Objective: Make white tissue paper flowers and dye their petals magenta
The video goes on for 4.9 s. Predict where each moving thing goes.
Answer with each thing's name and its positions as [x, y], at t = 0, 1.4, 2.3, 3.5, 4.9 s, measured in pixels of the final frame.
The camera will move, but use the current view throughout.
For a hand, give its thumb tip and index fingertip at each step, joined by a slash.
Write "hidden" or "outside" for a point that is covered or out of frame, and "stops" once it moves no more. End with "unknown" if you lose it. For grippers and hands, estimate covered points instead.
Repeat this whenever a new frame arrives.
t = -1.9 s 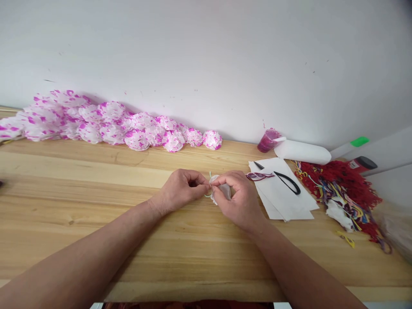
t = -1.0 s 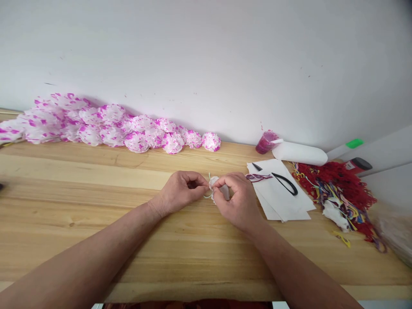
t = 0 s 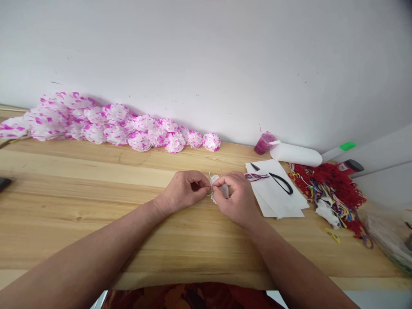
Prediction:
left hand: [208, 189]/[211, 192] [213, 184]/[209, 187] [212, 178]/[205, 181] [211, 183]/[210, 184] [209, 176]/[209, 175]
right hand: [218, 188]/[216, 189] [217, 186]/[216, 187] [218, 189]/[218, 191] [222, 184]/[225, 178] [224, 179]/[222, 183]

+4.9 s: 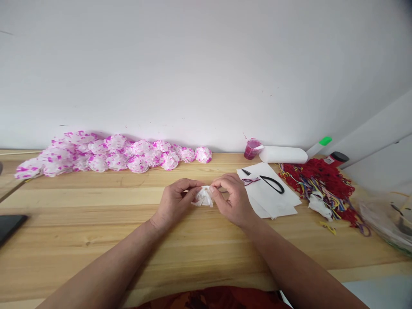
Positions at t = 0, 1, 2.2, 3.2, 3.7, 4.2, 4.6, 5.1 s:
white tissue paper flower: [204, 197] [202, 205] [203, 200] stops
left hand: [201, 188]/[202, 186] [204, 190]/[203, 195] [207, 194]/[203, 194] [203, 188]/[199, 193] [203, 187]/[201, 191] [204, 191]/[203, 192] [202, 186]/[200, 192] [203, 187]/[201, 191]
right hand: [214, 188]/[212, 192] [211, 196]/[208, 197] [210, 195]/[205, 192] [212, 197]/[207, 197] [207, 200]/[203, 201] [209, 196]/[206, 198] [210, 195]/[206, 193] [211, 195]/[206, 197]

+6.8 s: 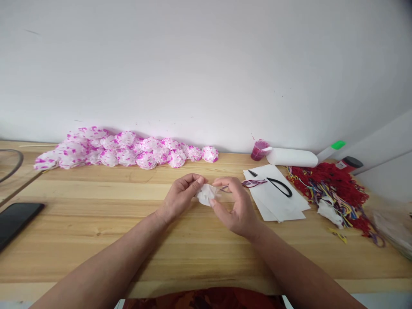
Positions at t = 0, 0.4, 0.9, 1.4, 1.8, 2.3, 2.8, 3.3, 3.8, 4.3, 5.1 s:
white tissue paper flower: [207, 195] [211, 188] [214, 187] [213, 190] [214, 193] [213, 193] [215, 192] [214, 193] [214, 193] [222, 183] [219, 188]
left hand: [206, 179]/[206, 183] [210, 186]/[207, 174] [211, 192]/[208, 176] [207, 186]/[207, 174] [208, 193]/[214, 181] [208, 191]/[211, 177] [211, 191]/[212, 182] [211, 192]/[215, 185] [207, 194]/[214, 182] [201, 179]/[199, 192] [209, 185]/[208, 179]
right hand: [214, 200]/[215, 186] [211, 192]/[214, 187] [214, 189]/[218, 184] [213, 191]/[215, 188] [215, 192]/[217, 188] [213, 192]/[217, 187] [215, 193]/[220, 191] [215, 193]/[219, 192] [212, 191]/[214, 187] [221, 183]/[225, 179] [219, 186]/[223, 183]

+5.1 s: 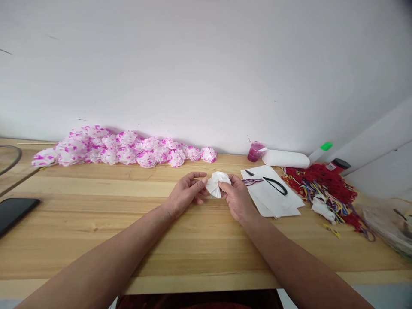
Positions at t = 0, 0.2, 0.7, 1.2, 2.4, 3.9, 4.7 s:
left hand: [209, 180]/[207, 176] [217, 191]/[213, 187] [214, 186]/[211, 193] [213, 184]/[210, 187] [212, 188]/[210, 187] [214, 186]/[213, 192] [212, 185]/[212, 196]
right hand: [218, 181]/[222, 179] [218, 181]/[224, 180] [216, 180]/[222, 178] [217, 180]/[223, 178] [215, 183]/[219, 184] [212, 184]/[215, 185] [216, 188]/[214, 188]

